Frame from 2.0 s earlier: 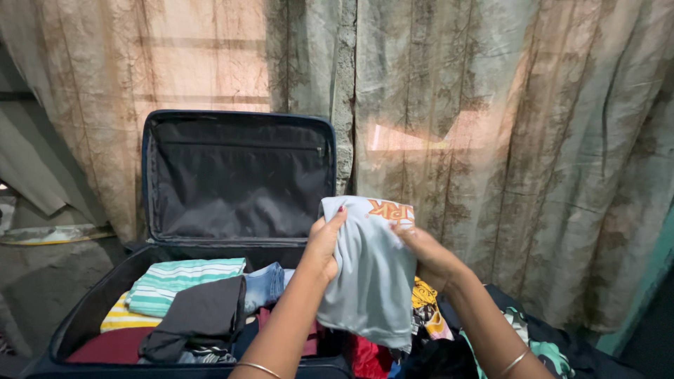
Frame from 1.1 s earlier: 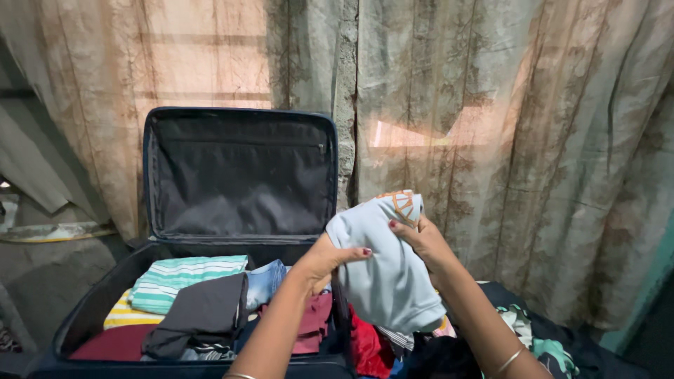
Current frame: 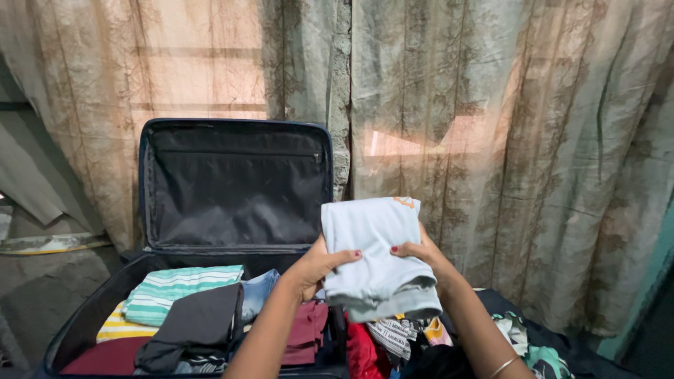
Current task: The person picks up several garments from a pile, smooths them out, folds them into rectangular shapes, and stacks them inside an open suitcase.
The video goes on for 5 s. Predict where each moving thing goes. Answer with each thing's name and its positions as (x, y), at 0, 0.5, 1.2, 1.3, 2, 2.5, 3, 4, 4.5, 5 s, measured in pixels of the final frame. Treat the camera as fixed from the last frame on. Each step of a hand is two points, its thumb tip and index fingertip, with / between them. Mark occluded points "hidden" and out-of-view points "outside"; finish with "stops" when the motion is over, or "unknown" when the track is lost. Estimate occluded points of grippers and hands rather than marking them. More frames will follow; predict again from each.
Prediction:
light grey T-shirt with orange print: (376, 256) (370, 254) (329, 250) (332, 250) (337, 246) (353, 273) (320, 244) (263, 308) (264, 319) (263, 329)
left hand: (360, 255)/(345, 223) (356, 253)/(327, 233) (308, 243)/(324, 232) (305, 242)/(322, 229) (300, 235)/(318, 225) (338, 275)/(341, 261) (312, 237)/(324, 239) (249, 292)/(250, 290) (245, 316)/(231, 294) (250, 367)/(261, 304)
right hand: (396, 248)/(395, 217) (383, 244)/(387, 206) (367, 271)/(343, 256) (376, 254)/(360, 220) (391, 235)/(382, 244) (387, 250)/(375, 251) (319, 279)/(320, 235) (294, 301)/(291, 283) (289, 331)/(294, 306) (277, 355)/(279, 303)

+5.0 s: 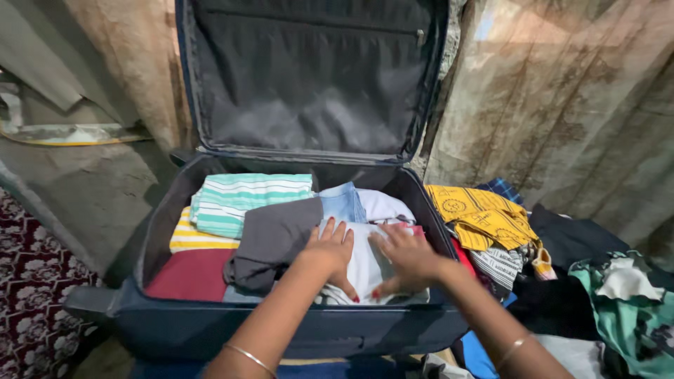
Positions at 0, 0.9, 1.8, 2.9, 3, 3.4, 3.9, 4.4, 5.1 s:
light grey T-shirt with orange print: (364, 263) (370, 250) (367, 269) (386, 278) stops
green and black floral dress: (600, 314) (600, 314) (600, 314) (600, 314) (600, 314) (618, 329) (611, 319) (555, 261) (494, 224)
left hand: (350, 303)/(349, 229) (331, 225)/(333, 224) (360, 239)/(350, 217) (545, 277)/(542, 272) (584, 302)/(576, 295) (545, 330)/(511, 312) (652, 279)/(600, 243) (499, 188)/(488, 194) (532, 48)/(545, 15)
right hand: (377, 291)/(375, 231) (308, 300)/(312, 257) (368, 249)/(379, 228) (568, 280)/(550, 272) (591, 296)/(576, 292) (588, 342)/(603, 296) (647, 228)/(647, 191) outside (639, 137)/outside

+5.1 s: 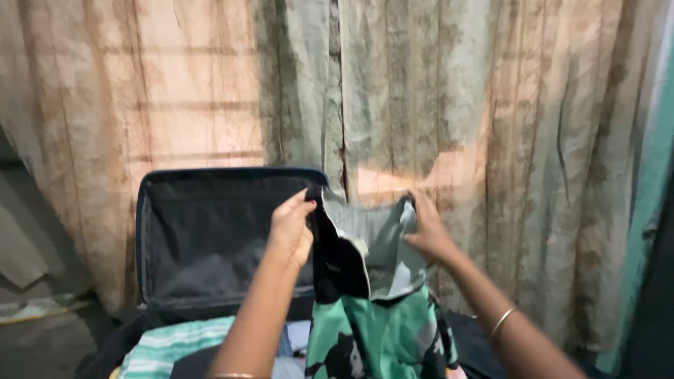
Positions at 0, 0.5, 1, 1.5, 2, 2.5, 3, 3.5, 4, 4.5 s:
green and black floral dress: (371, 311) (355, 305) (380, 300) (394, 306) (384, 301) (368, 301) (373, 301) (389, 306) (390, 311) (384, 287)
left hand: (314, 203)/(317, 189) (313, 208)/(309, 179) (332, 216)/(327, 208) (351, 200)/(336, 204) (382, 168)/(378, 199) (333, 180)/(332, 198) (378, 194)/(375, 199) (365, 245)/(376, 261) (372, 271)/(370, 267) (366, 249)/(361, 238)
right hand: (405, 235)/(409, 191) (407, 224)/(405, 219) (417, 200)/(426, 178) (420, 224)/(434, 183) (395, 219)/(388, 186) (389, 260)/(389, 242) (382, 268)/(378, 269) (402, 241)/(393, 247) (400, 251)/(397, 253) (416, 252)/(417, 238)

